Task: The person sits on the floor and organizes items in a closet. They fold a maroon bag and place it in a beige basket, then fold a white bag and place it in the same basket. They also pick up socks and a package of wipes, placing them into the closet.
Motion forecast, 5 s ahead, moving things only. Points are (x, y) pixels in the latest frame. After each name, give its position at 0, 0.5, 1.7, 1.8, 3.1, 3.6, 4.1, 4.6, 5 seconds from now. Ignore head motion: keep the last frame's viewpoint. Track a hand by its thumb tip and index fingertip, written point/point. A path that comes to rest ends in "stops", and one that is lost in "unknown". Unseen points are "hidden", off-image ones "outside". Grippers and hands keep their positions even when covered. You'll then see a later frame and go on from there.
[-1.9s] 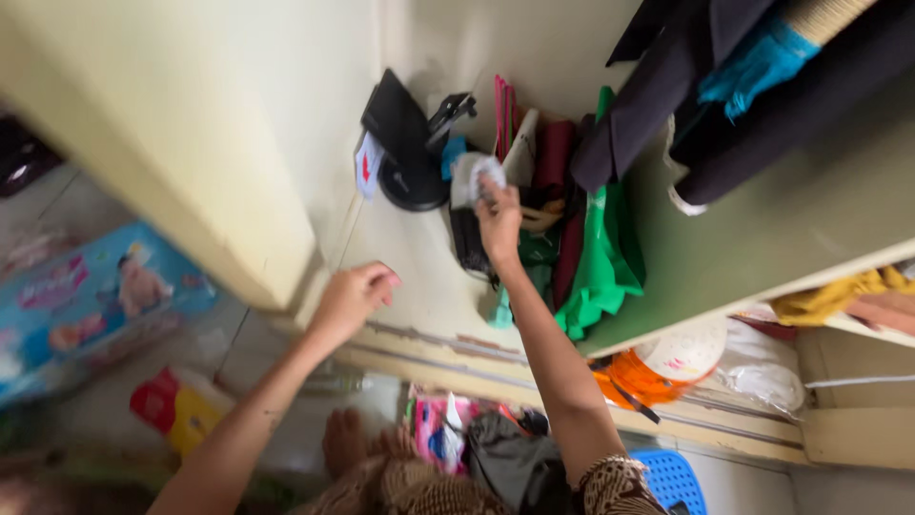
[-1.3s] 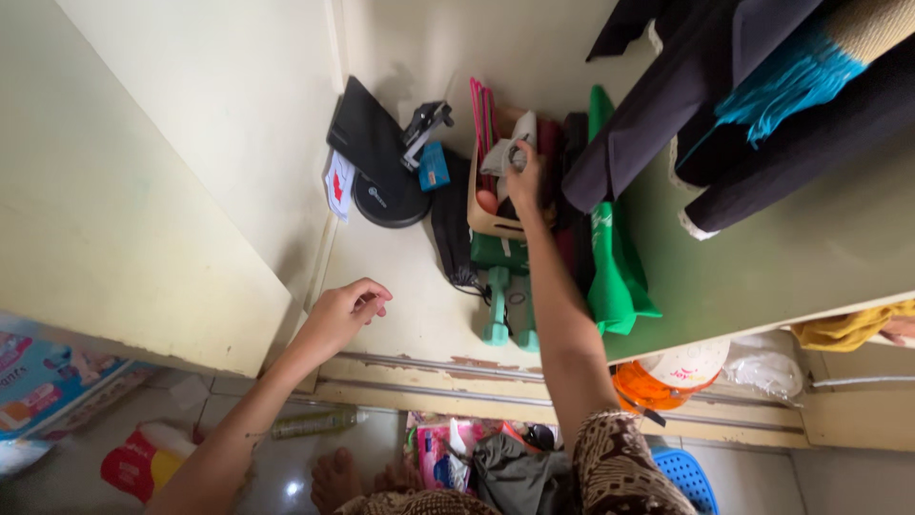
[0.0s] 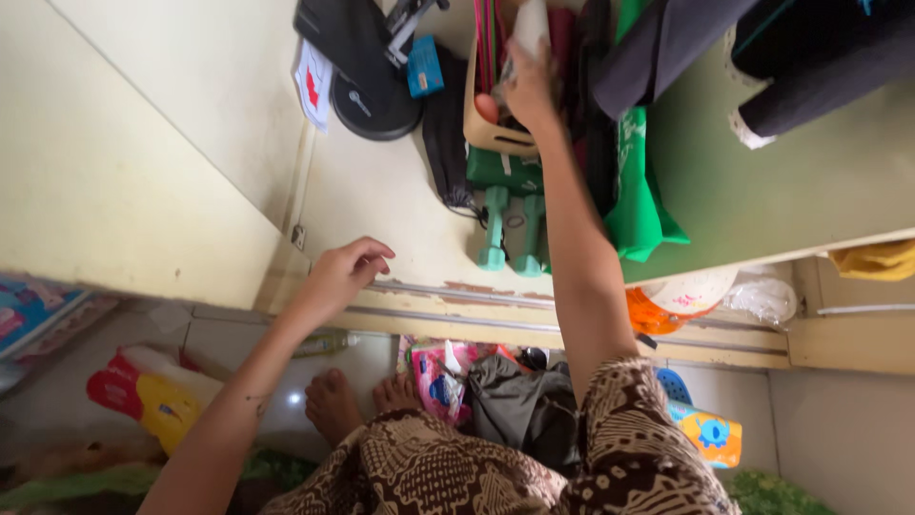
pink wipes package: (445, 381) (445, 381) (445, 381) (445, 381) (445, 376) (429, 323) (418, 218) (349, 176) (349, 176)
left hand: (383, 265)/(390, 257) (378, 296)/(383, 298) (375, 283)/(385, 282) (374, 281)/(383, 279) (406, 344)/(404, 345) (419, 333)/(416, 307) (374, 275)/(375, 258) (353, 296)/(358, 285) (344, 296)/(351, 287)
right hand: (510, 82)/(510, 49) (515, 234)/(514, 230) (509, 226)/(506, 203) (513, 204)/(509, 169) (465, 356)/(469, 341) (450, 318)/(456, 289) (442, 265)/(443, 245) (370, 199)/(378, 193) (420, 351)/(410, 334)

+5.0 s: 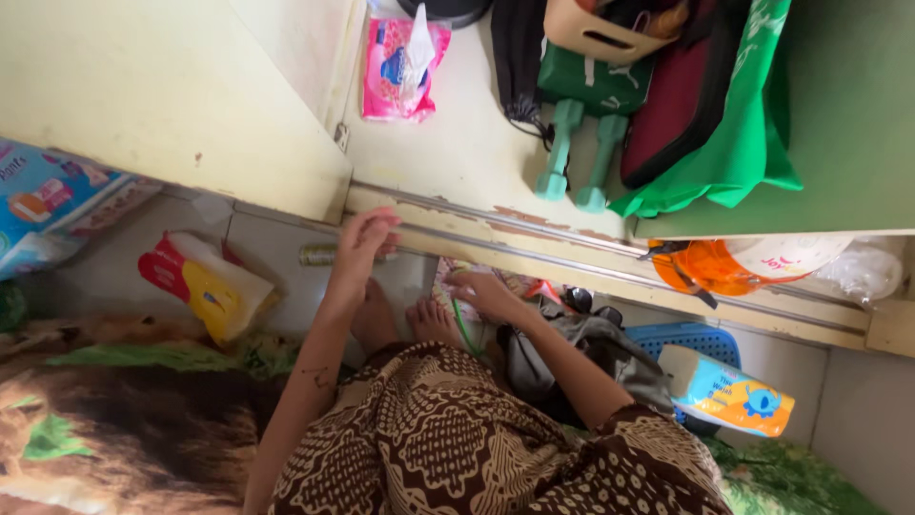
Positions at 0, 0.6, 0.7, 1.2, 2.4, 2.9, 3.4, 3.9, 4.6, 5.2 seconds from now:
long patterned notebook: (479, 286) (476, 295) (478, 296) (485, 305) (484, 259) (501, 197) (482, 195) (477, 191) (502, 53) outside
left hand: (382, 223)/(390, 213) (445, 296)/(445, 296) (451, 303)/(448, 300) (434, 310)/(420, 299) (363, 297)/(317, 237) (472, 281)/(471, 230) (475, 279)/(491, 244) (473, 267)/(485, 230) (456, 233)/(458, 187) (440, 236)/(442, 199)
right hand: (455, 289)/(447, 269) (483, 298)/(487, 284) (487, 293)/(487, 289) (499, 339)/(503, 323) (574, 327)/(564, 296) (504, 274)/(517, 256) (485, 285)/(538, 239) (480, 282)/(515, 241) (498, 139)/(512, 129) (487, 78)/(508, 81)

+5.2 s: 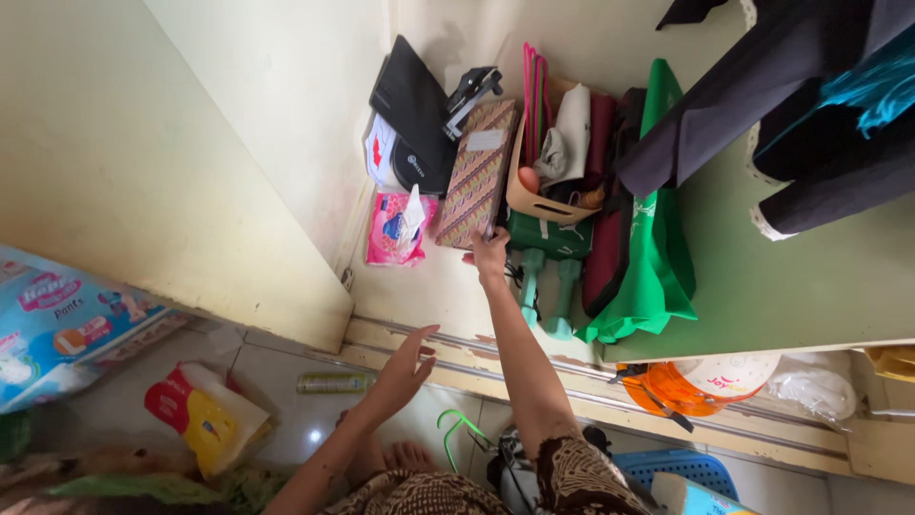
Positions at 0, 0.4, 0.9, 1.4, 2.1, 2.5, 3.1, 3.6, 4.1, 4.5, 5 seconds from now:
small clear bottle with white cap: (337, 383) (341, 381) (344, 379) (384, 392) (355, 277) (349, 270) stops
small white wipe: (224, 339) (224, 339) (224, 339) (224, 339) (224, 339) (224, 339) (303, 376) (458, 310) (473, 283) (417, 264) (439, 250)
left hand: (435, 361)/(437, 328) (359, 372)/(359, 365) (315, 393)/(312, 373) (372, 411)/(362, 383) (345, 389)/(344, 376) (253, 366)/(250, 356) (300, 376)/(294, 365) (356, 353)/(358, 337) (348, 357)/(351, 343) (348, 357)/(351, 344) (392, 296)/(389, 275)
right hand: (473, 230)/(490, 230) (443, 291)/(446, 274) (394, 391)/(389, 378) (374, 411)/(378, 384) (341, 300)/(352, 273) (364, 317)/(378, 278) (364, 367)/(360, 353) (458, 310)/(454, 307) (444, 306)/(470, 280) (405, 307)/(417, 275) (417, 281)/(427, 251)

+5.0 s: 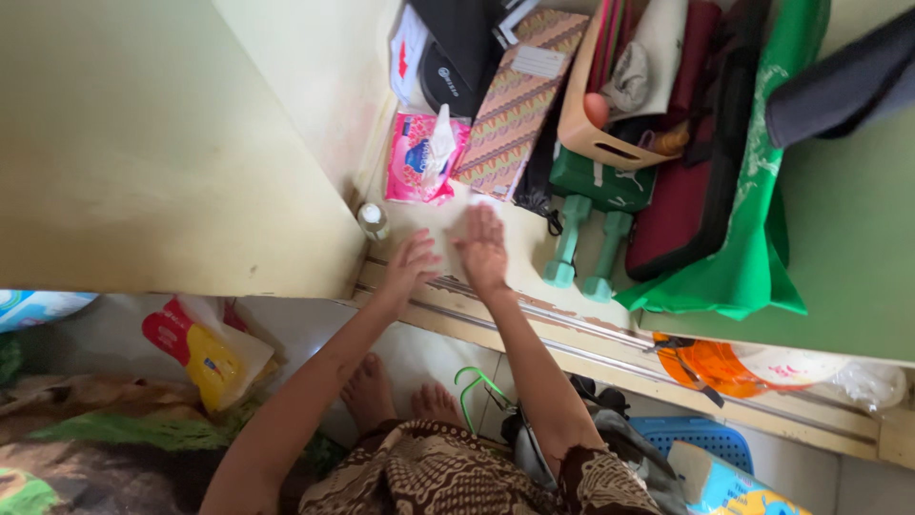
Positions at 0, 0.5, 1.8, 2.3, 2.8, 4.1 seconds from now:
pink wipes package: (426, 157) (446, 182) (431, 294) (403, 286) (417, 299) (425, 139)
small clear bottle with white cap: (373, 222) (373, 222) (373, 222) (373, 222) (373, 222) (393, 296)
small white wipe: (482, 207) hidden (393, 162) (422, 210) (399, 167) (388, 192)
left hand: (428, 258)/(426, 234) (445, 251)/(444, 226) (366, 337)/(371, 314) (351, 340)/(348, 309) (356, 337)/(360, 305) (414, 293)/(410, 267)
right hand: (455, 242)/(470, 209) (435, 237)/(438, 209) (405, 200)/(386, 181) (427, 249)/(414, 220) (421, 205)/(392, 180) (410, 219)/(387, 194)

